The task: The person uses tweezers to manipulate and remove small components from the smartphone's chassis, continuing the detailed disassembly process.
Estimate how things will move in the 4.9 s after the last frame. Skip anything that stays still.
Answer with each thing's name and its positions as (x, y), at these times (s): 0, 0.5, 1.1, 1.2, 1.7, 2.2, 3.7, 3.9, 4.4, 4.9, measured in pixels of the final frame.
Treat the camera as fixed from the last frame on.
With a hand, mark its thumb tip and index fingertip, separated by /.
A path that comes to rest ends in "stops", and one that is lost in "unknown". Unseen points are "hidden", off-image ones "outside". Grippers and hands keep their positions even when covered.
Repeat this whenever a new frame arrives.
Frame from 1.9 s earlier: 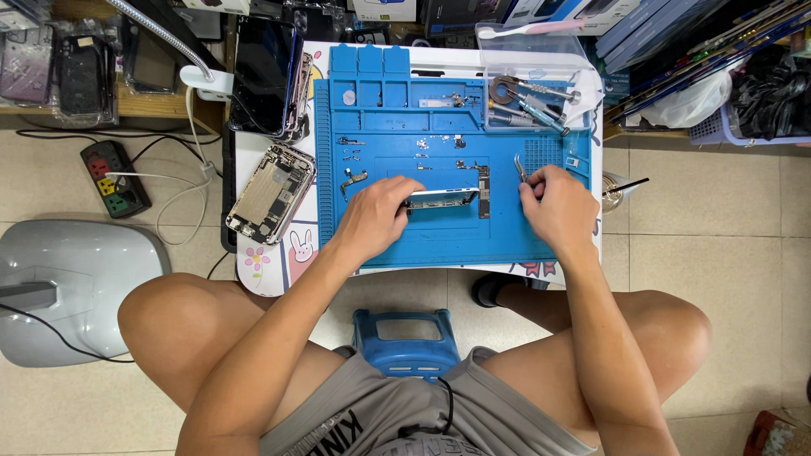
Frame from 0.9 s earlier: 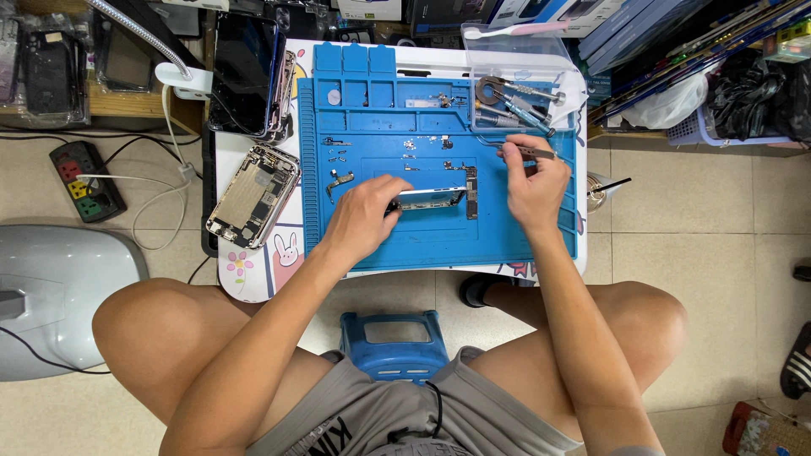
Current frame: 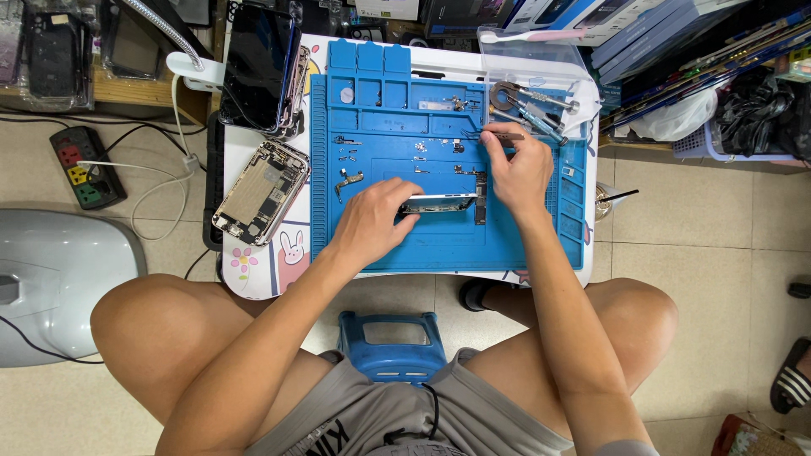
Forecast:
metal curved tweezers: (499, 134) (498, 133) (498, 135) (498, 136) (498, 136) (491, 137) (507, 133) (521, 141) (474, 230) (450, 231)
right hand: (491, 132)/(486, 128) (489, 131)/(485, 128) (489, 132)/(485, 129) (488, 133)/(483, 128) (488, 133)/(483, 128) (483, 135)/(475, 131) (496, 129)/(489, 126) (503, 137)/(497, 131) (466, 228)/(463, 223) (444, 225)/(439, 220)

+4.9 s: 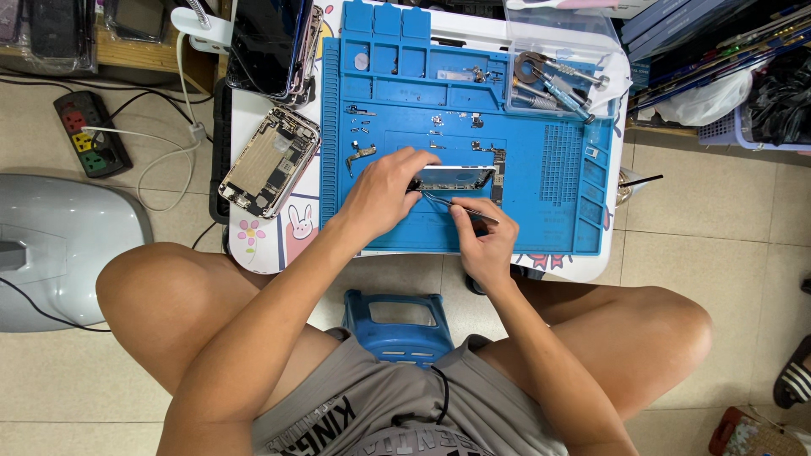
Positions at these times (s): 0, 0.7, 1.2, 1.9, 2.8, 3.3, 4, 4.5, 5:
metal curved tweezers: (464, 210) (470, 223) (459, 227) (458, 223) (454, 224) (454, 225) (452, 226) (454, 233) (454, 237)
left hand: (417, 194)/(437, 162) (417, 212)/(436, 167) (420, 213)/(436, 166) (418, 205)/(435, 165) stops
right hand: (457, 204)/(452, 199) (463, 216)/(457, 216) (451, 224)/(446, 220) (448, 220)/(442, 216) (444, 221)/(439, 218) (443, 222)/(437, 217) (442, 223)/(437, 219) (446, 224)/(433, 222) (440, 228)/(429, 227)

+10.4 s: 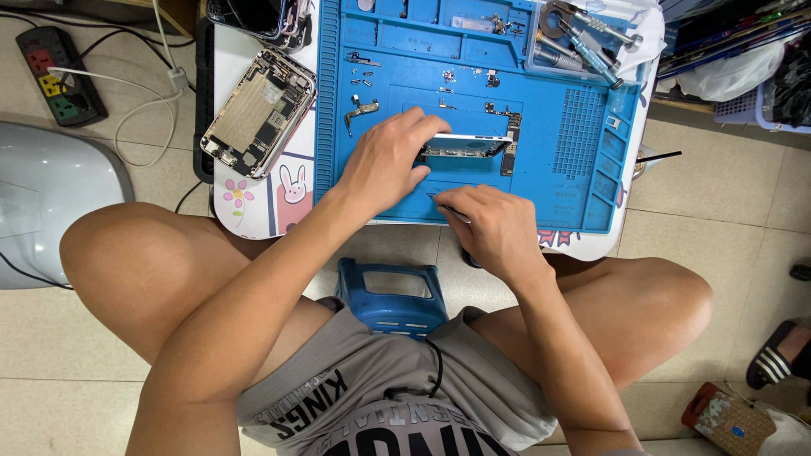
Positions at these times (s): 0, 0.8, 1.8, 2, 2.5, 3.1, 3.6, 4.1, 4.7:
metal curved tweezers: (454, 212) (475, 195) (471, 170) stops
right hand: (446, 203)/(438, 204) (461, 195)/(453, 191) (454, 165)/(448, 158) stops

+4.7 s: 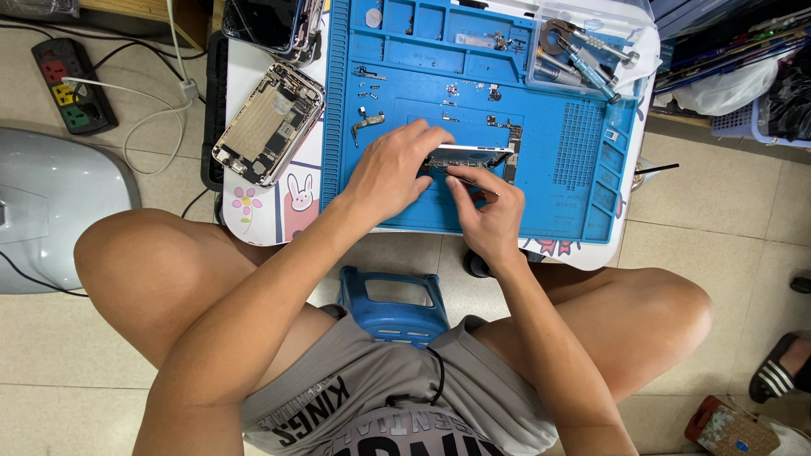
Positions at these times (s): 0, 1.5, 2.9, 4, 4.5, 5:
metal curved tweezers: (469, 182) (472, 181) (473, 182) (566, 163) (563, 169) (563, 169)
left hand: (427, 178)/(449, 142) (426, 179)/(449, 142) (425, 178)/(449, 143) (432, 156)/(448, 142) (426, 161)/(449, 144) (425, 160)/(448, 143)
right hand: (453, 176)/(447, 169) (455, 176)/(451, 168) (456, 176)/(451, 168) (552, 179)/(558, 153) (623, 109)/(616, 102) (612, 76)/(611, 66)

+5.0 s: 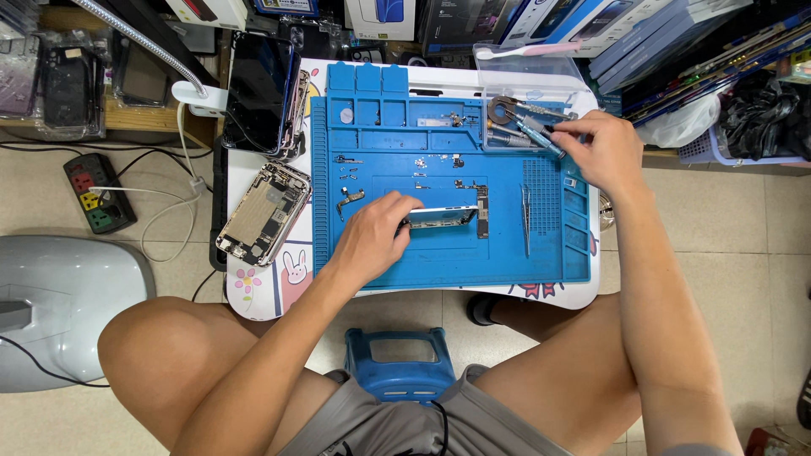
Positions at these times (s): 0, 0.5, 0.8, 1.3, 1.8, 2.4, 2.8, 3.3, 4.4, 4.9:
grey precision screwdriver: (537, 125) (539, 121) (609, 107) (544, 194) (521, 185) (433, 209) (429, 211) stops
opened smartphone with white screen: (441, 217) (439, 218) (440, 218) (440, 218) (440, 218) (420, 219) stops
right hand: (558, 135)/(554, 127) (562, 128)/(563, 125) (654, 103)/(634, 109) (524, 182)/(532, 193) (523, 181)/(527, 179) (427, 205)/(431, 208) (423, 206)/(426, 211) (422, 208)/(426, 211) (424, 205)/(426, 210) (421, 209)/(420, 209)

